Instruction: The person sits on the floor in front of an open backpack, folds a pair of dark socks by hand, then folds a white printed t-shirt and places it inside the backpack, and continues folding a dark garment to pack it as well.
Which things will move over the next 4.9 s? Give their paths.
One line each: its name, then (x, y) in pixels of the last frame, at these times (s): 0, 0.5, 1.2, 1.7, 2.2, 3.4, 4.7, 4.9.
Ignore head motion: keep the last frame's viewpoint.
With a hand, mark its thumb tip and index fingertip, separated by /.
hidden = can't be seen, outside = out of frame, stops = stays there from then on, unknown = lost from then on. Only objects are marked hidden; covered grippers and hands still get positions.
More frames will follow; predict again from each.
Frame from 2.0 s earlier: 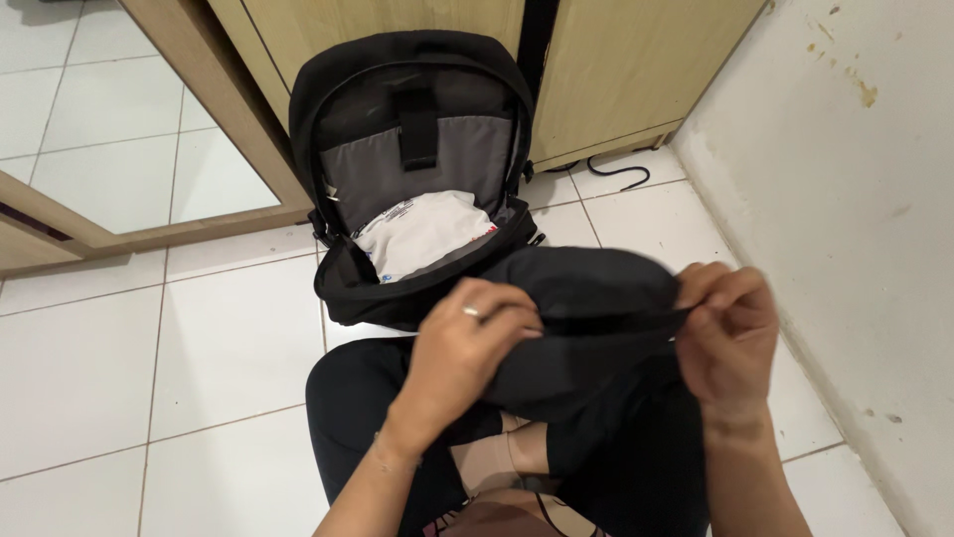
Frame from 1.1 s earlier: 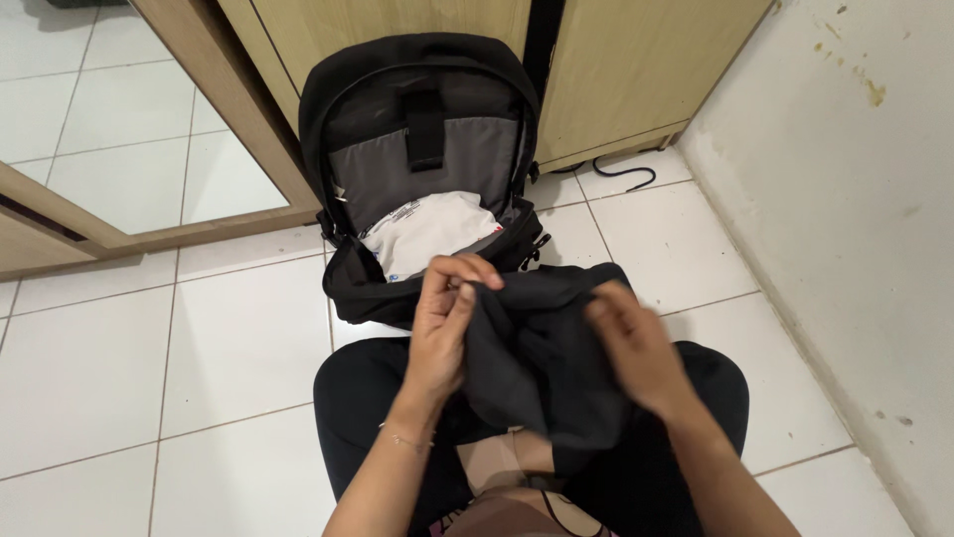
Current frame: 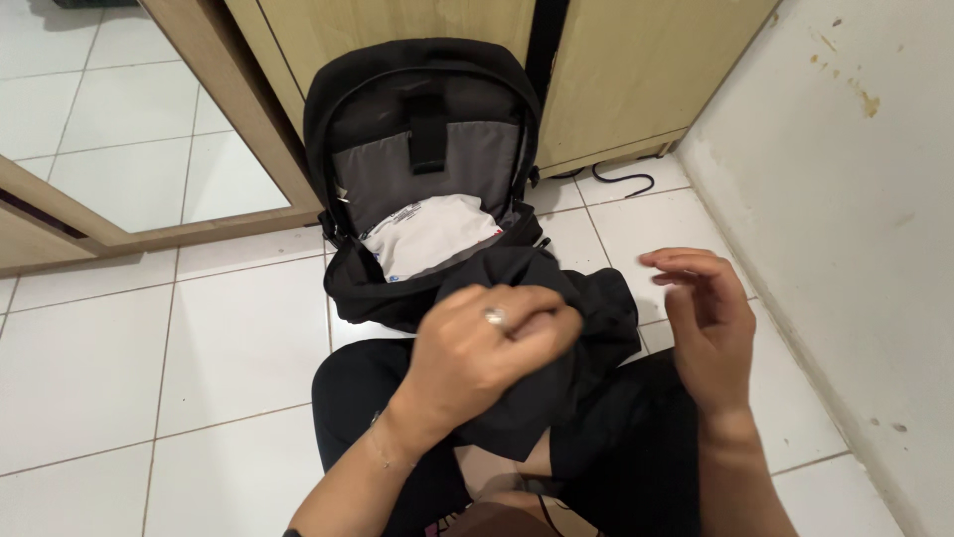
dark garment: (549, 346) (605, 357) (562, 351) (550, 358) (589, 364) (575, 363) (569, 376) (570, 372)
left hand: (547, 321)/(567, 319) (571, 389)/(561, 339) (498, 310)/(507, 308) (468, 302)/(473, 303) (576, 360)/(576, 320) (530, 315)/(529, 306) (569, 353)/(553, 316) (573, 329)/(550, 309)
right hand: (647, 288)/(645, 267) (650, 334)/(655, 318) (576, 366)/(570, 343) (611, 338)/(603, 334) (644, 282)/(653, 264) (617, 376)/(615, 354) (612, 321)/(611, 317) (594, 328)/(609, 294)

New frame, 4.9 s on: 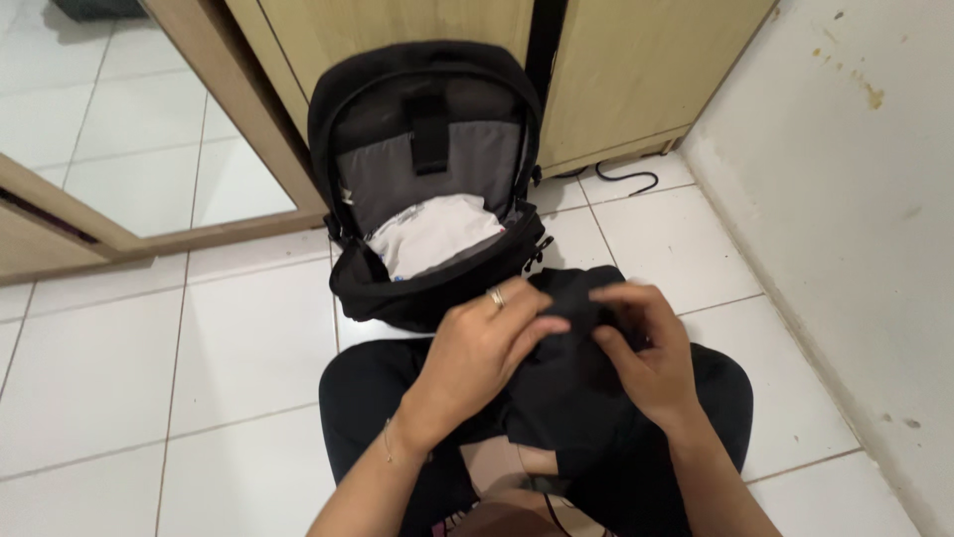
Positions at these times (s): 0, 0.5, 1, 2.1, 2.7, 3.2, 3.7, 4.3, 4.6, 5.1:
dark garment: (571, 365) (602, 359) (594, 360) (544, 349) (565, 372) (511, 351) (532, 347) (561, 333) (616, 316) (570, 317)
left hand: (574, 323)/(550, 303) (593, 391)/(578, 360) (581, 336)/(558, 297) (540, 258)/(531, 252) (556, 326)/(557, 294) (388, 353)/(375, 344) (545, 391)/(543, 375) (580, 375)/(548, 312) (565, 319)/(552, 292) (566, 270)/(570, 242)
right hand: (596, 322)/(611, 288) (655, 310)/(657, 289) (658, 303)/(640, 299) (542, 344)/(550, 313) (583, 324)/(603, 293) (589, 323)/(595, 283) (599, 378)/(593, 339) (625, 250)/(629, 268) (696, 159)/(680, 174) (610, 308)/(616, 255)

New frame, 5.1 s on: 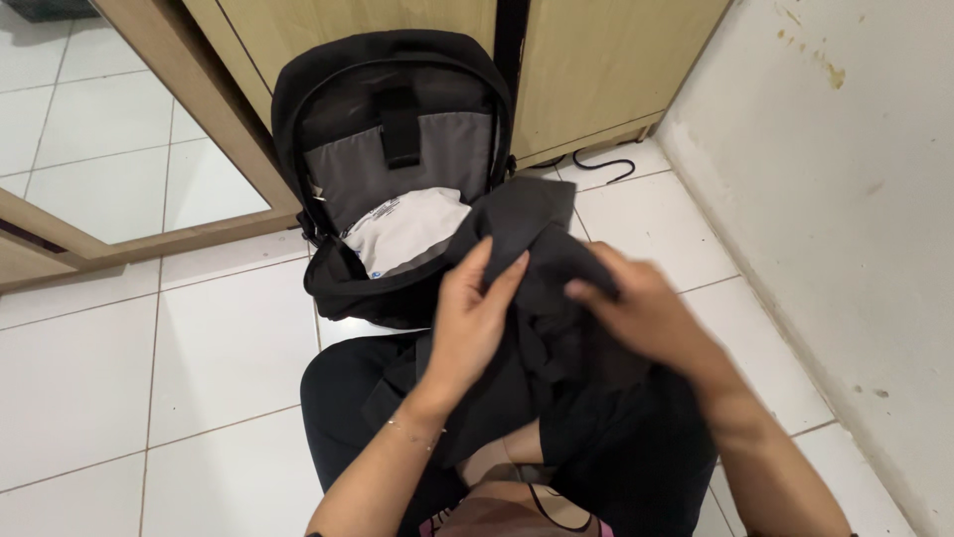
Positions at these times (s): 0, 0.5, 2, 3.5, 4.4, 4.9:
dark garment: (537, 306) (632, 272) (526, 400) (546, 367) (659, 324) (551, 321)
left hand: (527, 259)/(532, 231) (521, 343)/(515, 313) (554, 387)/(551, 403) (528, 353)/(559, 282) (526, 400)/(526, 305) (510, 262)/(536, 264)
right hand: (577, 297)/(582, 244) (844, 171)/(781, 133) (548, 309)/(531, 294) (608, 237)/(606, 219) (871, 113)/(889, 77) (637, 217)/(633, 208)

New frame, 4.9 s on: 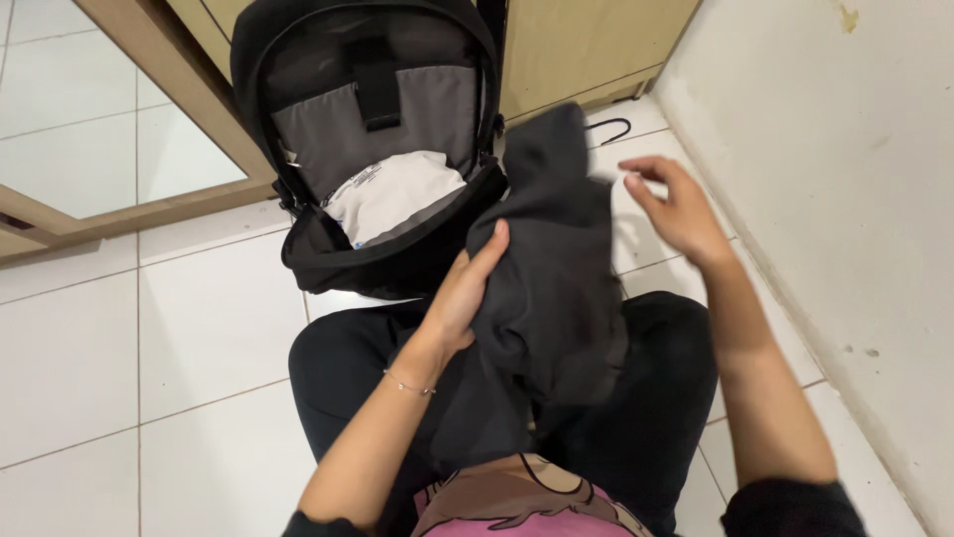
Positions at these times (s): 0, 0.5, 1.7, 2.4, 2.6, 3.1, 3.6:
dark garment: (540, 291) (523, 300) (585, 259) (549, 294) (561, 303) (589, 292) (572, 306)
left hand: (495, 229)/(522, 230) (515, 224)/(519, 217) (533, 208)/(493, 151) (568, 245)/(550, 187) (521, 247)/(516, 198) (575, 285)/(570, 275) (580, 317)/(578, 304)
right hand: (630, 176)/(626, 166) (588, 263)/(581, 253) (715, 198)/(696, 182) (573, 276)/(596, 235) (650, 217)/(636, 208) (686, 200)/(655, 183) (665, 226)/(637, 214)

